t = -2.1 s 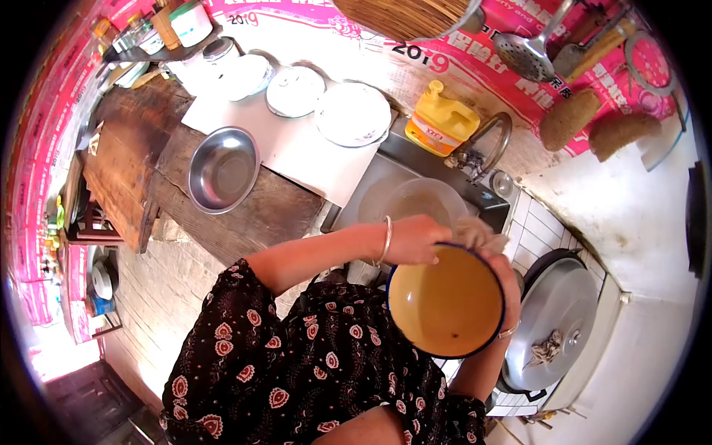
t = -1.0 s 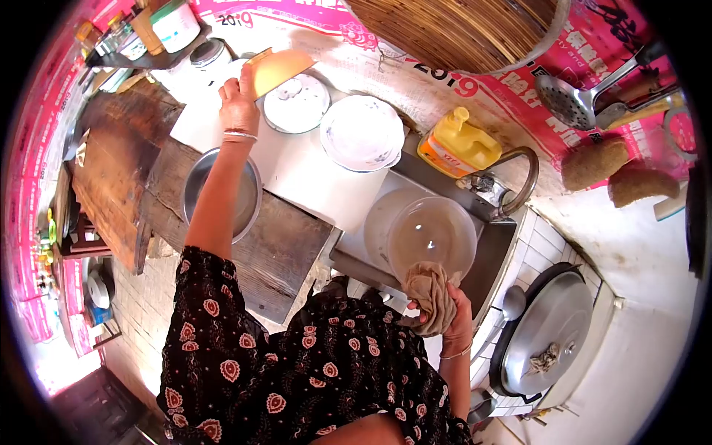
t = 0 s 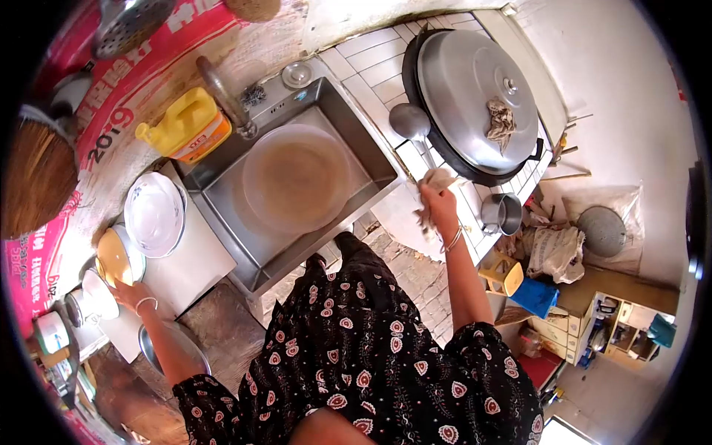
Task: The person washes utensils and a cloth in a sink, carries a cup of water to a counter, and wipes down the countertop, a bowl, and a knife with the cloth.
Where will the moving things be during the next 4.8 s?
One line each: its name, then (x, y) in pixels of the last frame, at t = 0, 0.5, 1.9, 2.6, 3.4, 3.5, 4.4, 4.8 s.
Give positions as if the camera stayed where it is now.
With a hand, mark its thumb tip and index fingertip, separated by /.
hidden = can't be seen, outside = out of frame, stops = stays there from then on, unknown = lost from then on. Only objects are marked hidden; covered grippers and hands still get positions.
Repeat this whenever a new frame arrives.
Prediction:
beige dishcloth: (435, 187) (443, 163) (366, 103) (404, 159) (464, 122) (439, 111) (398, 134) (407, 125)
long metal ladle: (413, 127) (412, 125) (389, 145) (358, 131) (380, 141) (361, 139) (346, 150) (358, 132)
left hand: (128, 284)/(112, 276) (197, 232)/(194, 221) (410, 170)/(416, 172) (375, 167)/(368, 170) (393, 192)/(395, 195) (394, 195)/(397, 200) (357, 197)/(362, 207) (364, 196)/(368, 201)
right hand: (424, 187)/(424, 191) (438, 178)/(444, 174) (393, 82)/(386, 78) (384, 163)/(373, 169) (423, 130)/(419, 117) (395, 133)/(388, 121) (422, 113)/(429, 70) (416, 110)/(412, 95)

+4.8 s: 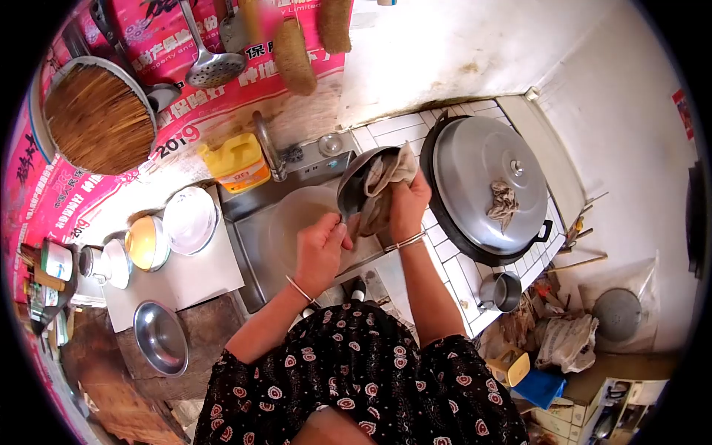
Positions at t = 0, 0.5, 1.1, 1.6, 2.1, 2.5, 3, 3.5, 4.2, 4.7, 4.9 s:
beige dishcloth: (386, 184) (347, 207) (329, 262) (331, 240) (334, 243) (340, 233) (353, 220) (347, 264) (356, 256) stops
long metal ladle: (356, 189) (347, 141) (252, 185) (210, 134) (206, 130) (189, 112) (179, 109) stops
gray-brown stained rag: (502, 204) (502, 204) (502, 204) (502, 204) (502, 204) (502, 204) (502, 204) (501, 196) (420, 194) (389, 155) (418, 197)
left hand: (342, 227)/(345, 232) (323, 197)/(327, 190) (195, 105)/(178, 63) (168, 70)/(158, 40) (175, 79)/(162, 49) (161, 102)/(166, 69) (331, 249)/(334, 231) (344, 260)/(339, 268) (358, 271)/(353, 262) stops
right hand: (393, 173)/(392, 162) (347, 211)/(338, 197) (320, 225)/(315, 210) (328, 225)/(326, 214) (334, 225)/(330, 211) (349, 228)/(340, 226) (347, 233)/(345, 224) (499, 207)/(508, 200) (404, 202)/(416, 189) (371, 171)/(376, 159) (398, 213)/(409, 201)

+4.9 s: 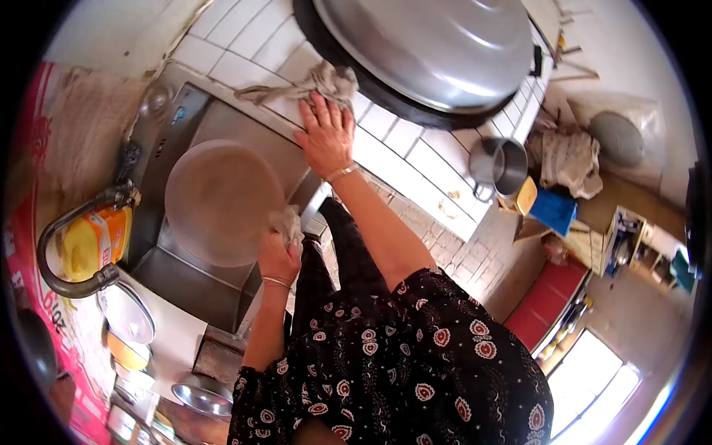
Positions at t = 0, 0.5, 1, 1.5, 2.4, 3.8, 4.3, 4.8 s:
beige dishcloth: (286, 224) (289, 227) (290, 224) (290, 226) (289, 224) (280, 223) (277, 227) (269, 244)
gray-brown stained rag: (317, 87) (461, 192) (476, 214) (456, 197) (489, 194) (274, 59) (323, 127) (239, 49)
left hand: (294, 242)/(283, 232) (295, 241)/(284, 236) (295, 239)/(286, 232) (296, 240)/(287, 234) (297, 239)/(286, 227) (292, 243)/(278, 238) (292, 245)/(278, 238) (283, 261)/(271, 256)
right hand: (298, 131)/(304, 102) (443, 210)/(460, 201) (461, 216)/(475, 207) (422, 209)/(445, 192) (461, 171)/(481, 174) (241, 105)/(237, 82) (308, 112)/(315, 121) (385, 43)/(392, 30)

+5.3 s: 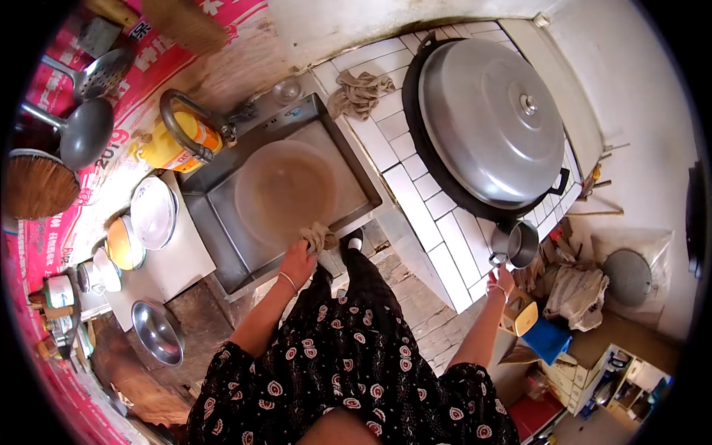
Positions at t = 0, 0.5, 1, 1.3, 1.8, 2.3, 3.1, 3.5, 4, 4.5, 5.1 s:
beige dishcloth: (317, 237) (316, 240) (310, 239) (309, 240) (307, 241) (305, 240) (278, 263) (196, 283) (185, 300) stops
steel cup with handle: (515, 244) (497, 243) (398, 206) (351, 185) (324, 154) (309, 101) (303, 173) (304, 186) (286, 200) (267, 208) (288, 208)
stainless steel basin: (158, 332) (158, 332) (158, 332) (158, 332) (158, 332) (158, 332) (158, 332) (158, 332) (158, 332) (149, 320) (118, 265)
left hand: (313, 256)/(307, 245) (313, 257)/(307, 243) (313, 257)/(307, 245) (311, 257)/(304, 247) (309, 257)/(301, 246) (308, 256)/(302, 245) (271, 246)/(274, 240) (192, 273)/(198, 271) (184, 304)/(186, 306) (169, 329)/(171, 324) (137, 297)/(135, 296)
right hand: (505, 262)/(498, 266) (488, 263)/(483, 266) (416, 240)/(415, 246) (360, 207)/(370, 206) (325, 191)/(332, 193) (313, 172)/(315, 174) (320, 194)/(328, 205) (320, 202)/(330, 213) (296, 215)/(306, 227) (275, 224)/(285, 234) (299, 225)/(308, 236)

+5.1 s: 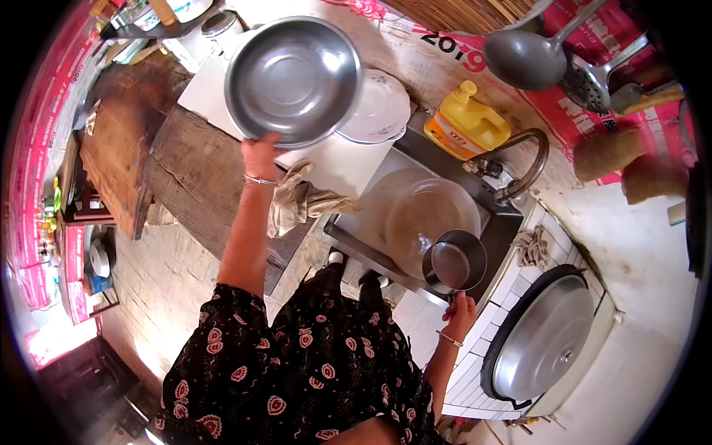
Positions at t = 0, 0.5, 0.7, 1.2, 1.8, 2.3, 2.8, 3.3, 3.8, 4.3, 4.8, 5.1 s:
beige dishcloth: (299, 201) (299, 201) (299, 201) (299, 201) (315, 197) (257, 131) (358, 232) (275, 214) (278, 216) (285, 283) hidden hidden
steel cup with handle: (454, 263) (459, 263) (462, 268) (463, 267) (456, 257) (447, 252) (435, 242) (424, 261) (412, 328) (367, 436) (309, 438) outside
stainless steel basin: (294, 82) (357, 83) (367, 94) (366, 108) (365, 113) (365, 113) (365, 113) (365, 113) (365, 113) (365, 113) (365, 113) hidden
left hand: (274, 132)/(269, 125) (307, 101)/(309, 65) (321, 105)/(329, 77) (321, 128)/(326, 102) (306, 210)/(306, 185) (261, 142)/(257, 132) (358, 234)/(366, 225) (259, 196)/(267, 184) (266, 195)/(268, 180) (358, 287)/(371, 282) (393, 337)/(400, 338) (424, 376)/(429, 378)
right hand: (464, 292)/(459, 303) (467, 294)/(461, 305) (468, 299)/(463, 311) (471, 298)/(466, 309) (467, 287)/(462, 298) (460, 283)/(456, 294) (451, 275)/(445, 289) (430, 297)/(425, 306) (404, 356)/(397, 360) (350, 443)/(344, 441) (299, 442)/(296, 441) outside

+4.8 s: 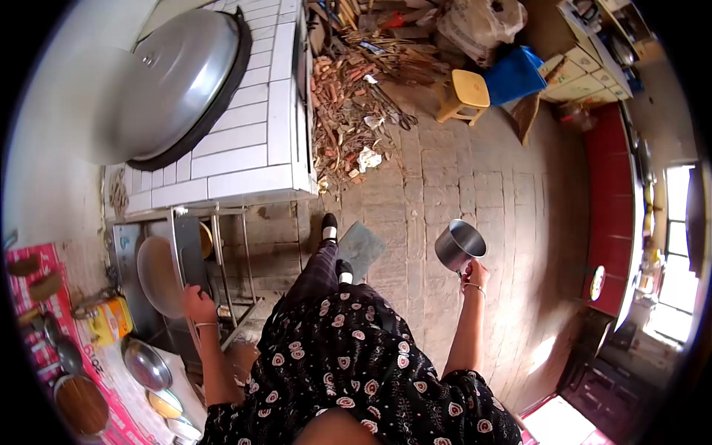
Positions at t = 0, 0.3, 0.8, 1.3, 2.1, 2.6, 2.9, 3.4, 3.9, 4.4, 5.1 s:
steel cup with handle: (459, 246) (490, 251) (500, 292) (559, 283) (575, 295) (582, 315) (590, 318) (597, 322) (611, 306) (631, 264) (642, 232)
left hand: (202, 295)/(198, 288) (239, 203)/(237, 196) (392, 148)/(397, 144) (459, 179)/(460, 178) (552, 178)/(552, 179) (567, 220)/(565, 220) (579, 230)/(577, 230) (604, 248)/(602, 248) (602, 248)/(600, 248) (613, 216)/(612, 216) (616, 201)/(615, 201)
right hand: (474, 256)/(471, 265) (495, 267)/(488, 276) (499, 304)/(493, 308) (555, 295)/(550, 297) (571, 305)/(568, 303) (577, 324)/(576, 322) (586, 327)/(584, 326) (595, 330)/(594, 329) (608, 314)/(607, 314) (630, 273)/(628, 274) (641, 240)/(640, 241)

